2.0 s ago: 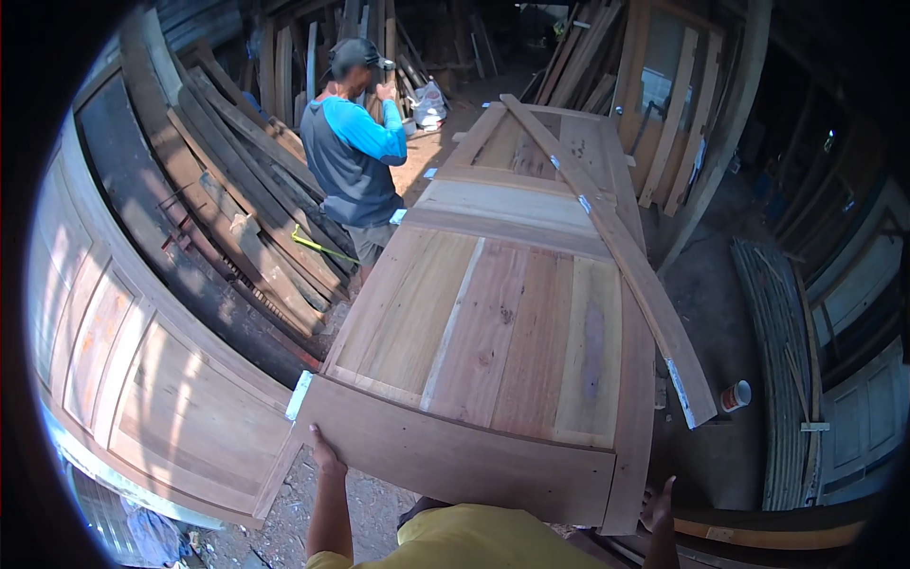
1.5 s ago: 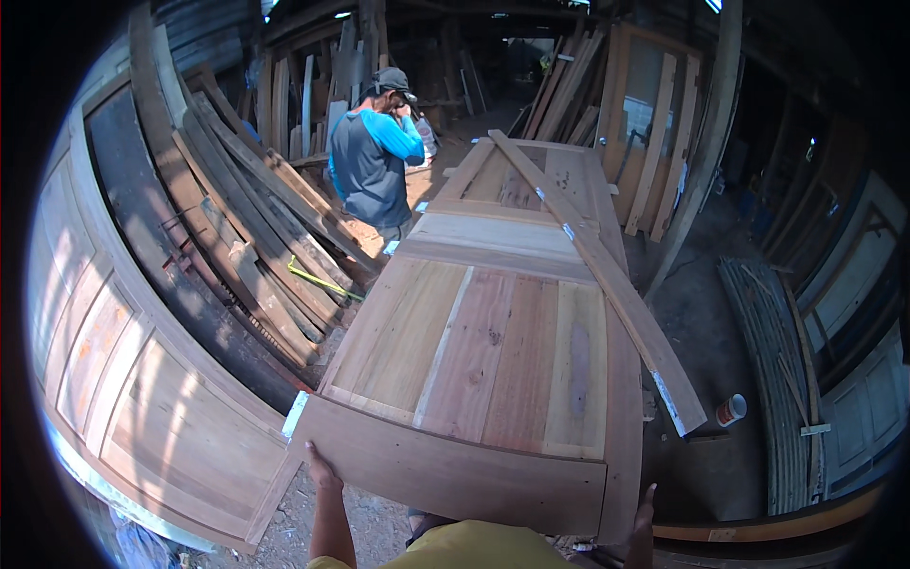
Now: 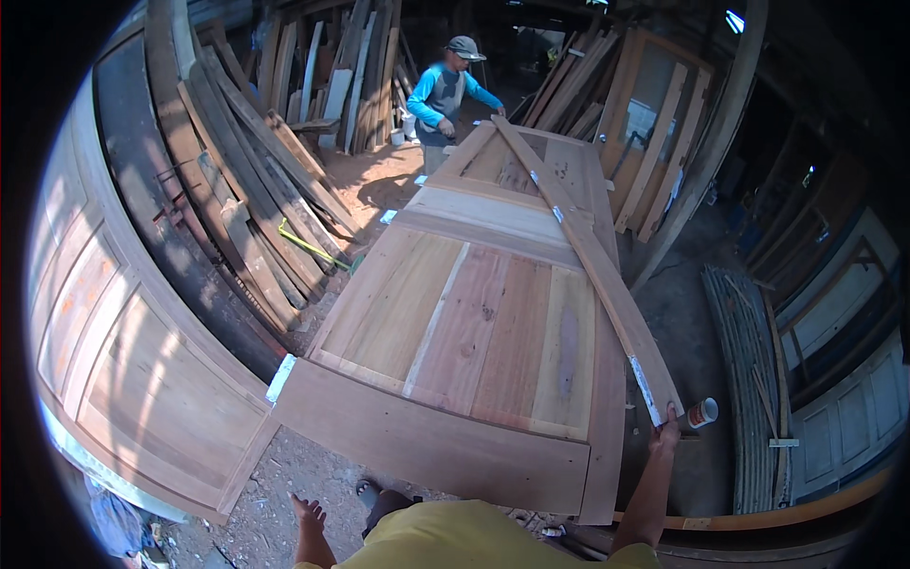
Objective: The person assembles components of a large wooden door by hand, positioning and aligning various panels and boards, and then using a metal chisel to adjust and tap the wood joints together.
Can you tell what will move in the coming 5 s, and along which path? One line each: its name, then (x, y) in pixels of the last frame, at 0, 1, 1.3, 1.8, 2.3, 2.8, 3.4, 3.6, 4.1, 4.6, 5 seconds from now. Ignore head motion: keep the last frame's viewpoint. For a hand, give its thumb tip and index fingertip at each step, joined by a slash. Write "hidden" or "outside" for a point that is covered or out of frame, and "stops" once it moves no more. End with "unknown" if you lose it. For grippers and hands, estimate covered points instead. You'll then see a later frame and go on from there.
long wooden door stile with glued mortises: (589, 249) (373, 243) (358, 246) (338, 279) (341, 297) (334, 299) (333, 293) (345, 275) (333, 297) (331, 302) (326, 307)
left hand: (288, 489)/(305, 498) (282, 349)/(303, 357) (290, 359)/(291, 347) (259, 376)/(272, 369) (268, 385)/(281, 382) (269, 378)/(279, 377) (264, 384)/(271, 381) stops
right hand: (673, 402)/(667, 405) (293, 404)/(301, 389) (272, 390)/(281, 371) (313, 415)/(332, 411) (356, 448)/(381, 479) (343, 440)/(365, 455) (350, 441)/(367, 457) (352, 441)/(357, 444) (352, 437)/(353, 437) (347, 432)/(348, 434) (346, 430)/(346, 433)

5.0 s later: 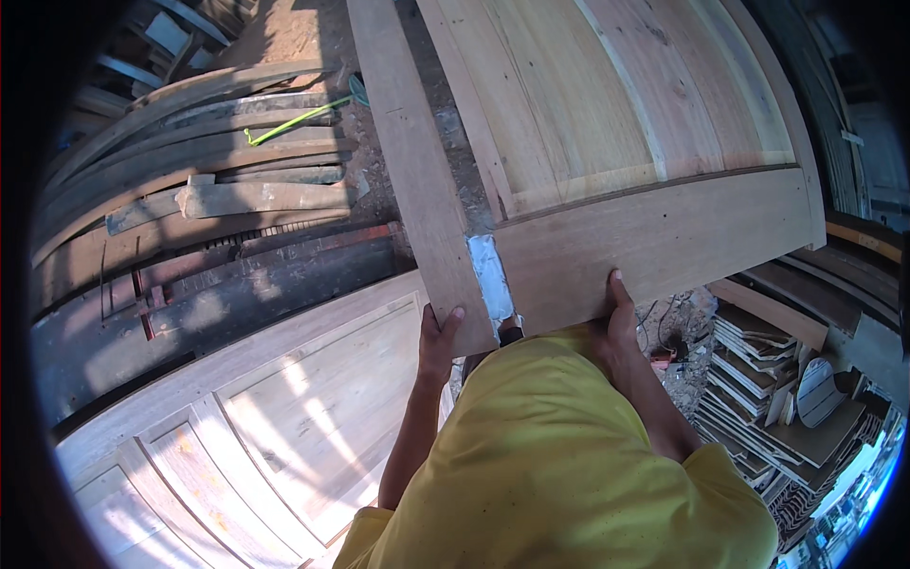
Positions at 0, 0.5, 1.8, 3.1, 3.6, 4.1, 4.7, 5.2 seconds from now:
long wooden door stile with glued mortises: (408, 145) (402, 149) (414, 165) (401, 172) (404, 186) (402, 185) (389, 67) (402, 101)
right hand: (616, 271)/(597, 269) (616, 274)/(596, 272) (610, 276)/(591, 284) (609, 276)/(589, 288) (614, 278)/(596, 285) (609, 277)/(592, 291) (610, 271)/(595, 272) (605, 302)/(595, 292)

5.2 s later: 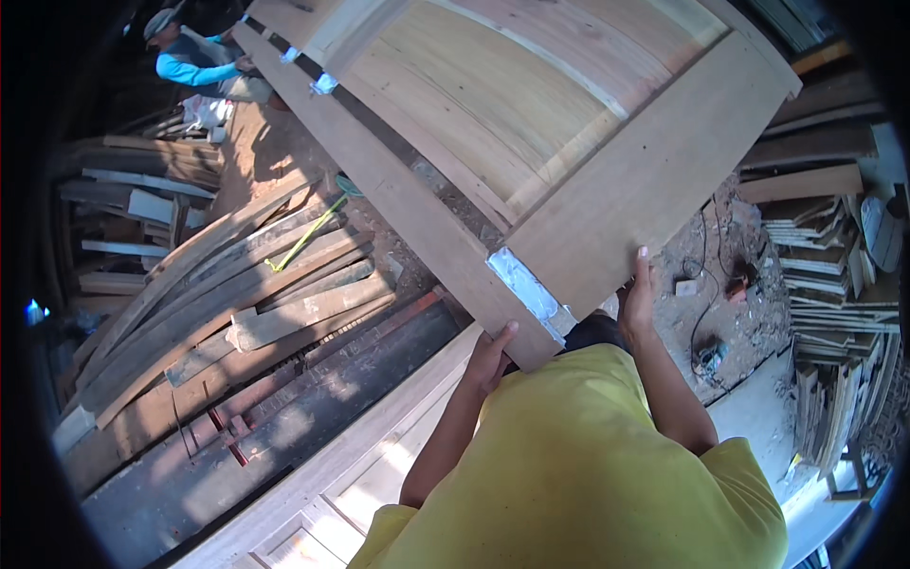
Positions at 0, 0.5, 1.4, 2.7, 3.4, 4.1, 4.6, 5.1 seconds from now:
long wooden door stile with glued mortises: (377, 178) (394, 192) (374, 175) (378, 175) (384, 172) (393, 163) (419, 159) (421, 160)
left hand: (517, 326)/(518, 318) (475, 327)/(483, 326) (466, 168)/(483, 188) (468, 167)/(478, 184) (466, 166)/(476, 183) (464, 163)/(472, 181) stops
right hand: (642, 255)/(630, 254) (534, 355)/(539, 344) (552, 362)/(550, 350) (545, 374)/(540, 358) (543, 376)/(538, 359) (539, 373)/(530, 364) (538, 373)/(528, 361) (544, 366)/(528, 361)

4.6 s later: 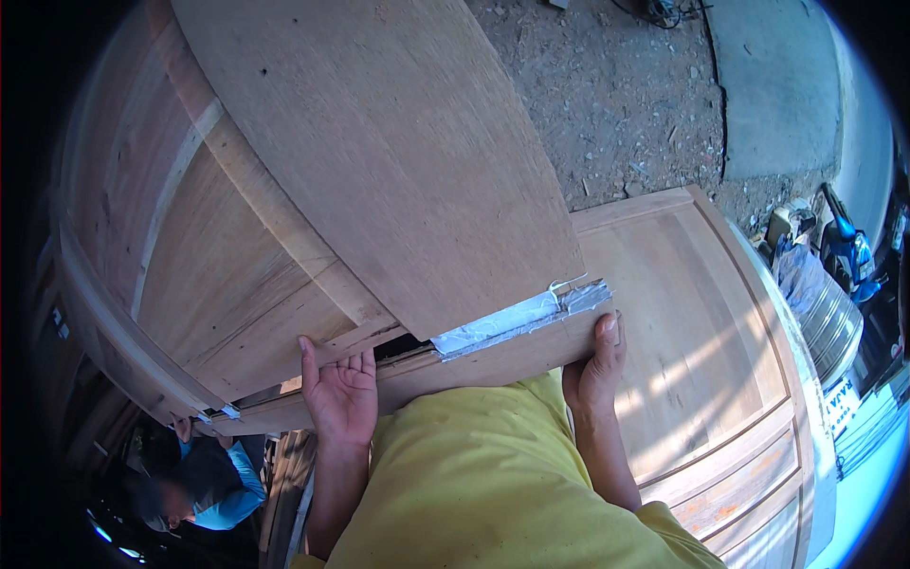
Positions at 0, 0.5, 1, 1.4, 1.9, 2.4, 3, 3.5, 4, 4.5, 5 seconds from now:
long wooden door stile with glued mortises: (299, 411) (299, 418) (305, 410) (311, 408) (302, 412) (305, 398) (296, 397) (291, 377) (311, 383) (272, 414) (272, 409)
left hand: (300, 340)/(322, 318) (301, 338)/(325, 319) (306, 333)/(329, 310) (307, 333)/(333, 309) (312, 329)/(339, 310) (338, 348)/(328, 343) (284, 408)/(294, 382) (284, 425)/(283, 386) (269, 432)/(250, 396) (262, 413)/(247, 378) (265, 423)/(267, 392)
right hand: (616, 317)/(593, 303) (613, 310)/(593, 307) (661, 291)/(616, 280) (649, 290)/(600, 267) (652, 272)/(593, 251) (649, 276)/(610, 255) (666, 252)/(642, 235) (696, 227)/(689, 206) (717, 253)/(713, 243) (292, 329)/(263, 306) (259, 366)/(245, 381)

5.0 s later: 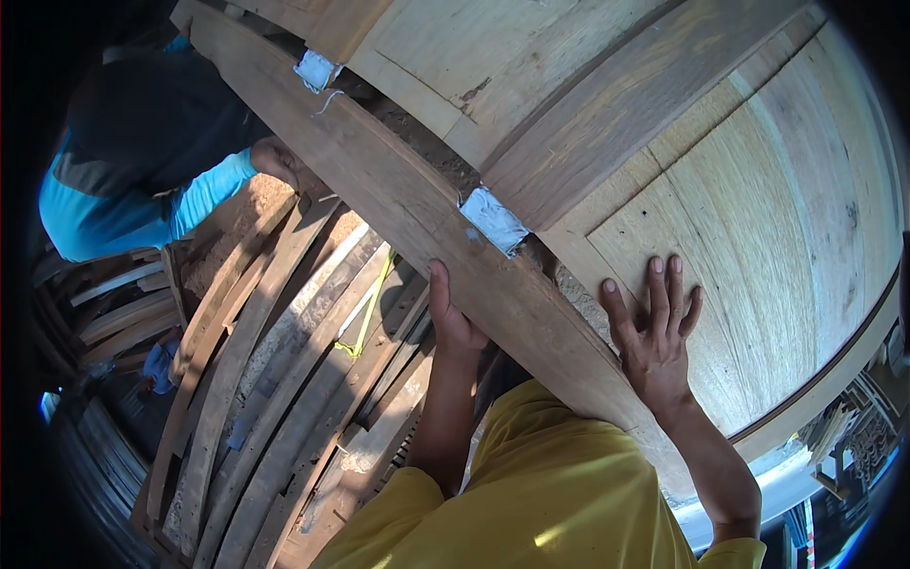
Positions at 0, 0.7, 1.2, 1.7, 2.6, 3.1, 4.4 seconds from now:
long wooden door stile with glued mortises: (462, 267) (466, 263) (456, 223) (377, 164) (378, 165) (387, 155) (547, 340)
left hand: (427, 262)/(464, 233) (398, 266)/(449, 237) (421, 277)/(466, 249) (450, 238)/(486, 220) (447, 241)/(484, 219) (382, 284)/(421, 256) (430, 243)/(459, 222)
right hand: (639, 318)/(607, 287) (630, 345)/(617, 298) (643, 348)/(666, 300) (767, 418)/(788, 424) (787, 413)/(789, 429) (781, 404)/(787, 422) (636, 514)/(624, 495)

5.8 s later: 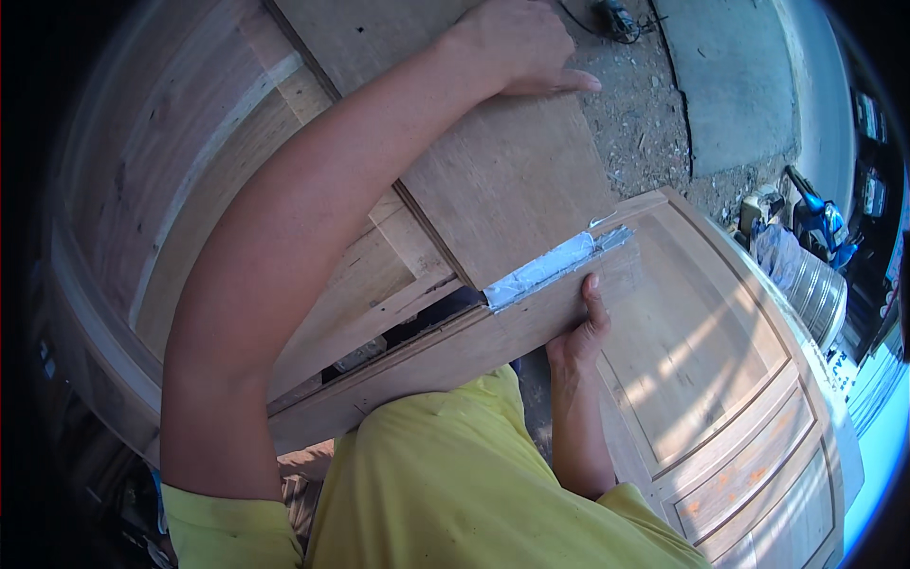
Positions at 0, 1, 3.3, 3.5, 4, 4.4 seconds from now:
long wooden door stile with glued mortises: (377, 387) (341, 391) (267, 416) (269, 415) (327, 375) (318, 393)
left hand: (588, 83)/(531, 50) (466, 44)/outside (268, 425)/(272, 389) (267, 428)/(270, 392) (266, 432)/(270, 404) (264, 430)/(268, 400)
right hand: (594, 277)/(579, 263) (631, 308)/(593, 285) (533, 20)/(548, 18) (528, 31)/(539, 27) (584, 65)/(593, 55) (655, 248)/(622, 224)

